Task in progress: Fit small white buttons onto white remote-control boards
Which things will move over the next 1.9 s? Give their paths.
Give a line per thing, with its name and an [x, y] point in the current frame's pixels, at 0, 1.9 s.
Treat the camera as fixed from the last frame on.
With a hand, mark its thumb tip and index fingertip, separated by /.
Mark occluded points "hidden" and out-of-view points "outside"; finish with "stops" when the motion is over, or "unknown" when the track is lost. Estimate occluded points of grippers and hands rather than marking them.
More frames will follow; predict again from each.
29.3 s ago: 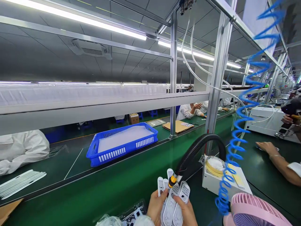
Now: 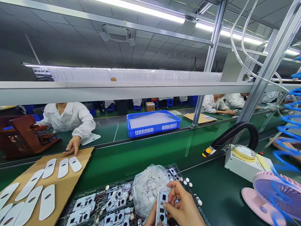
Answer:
white remote-control board: [162, 207] [176, 151]
right hand: [166, 206]/[167, 189] [150, 204]/[145, 198]

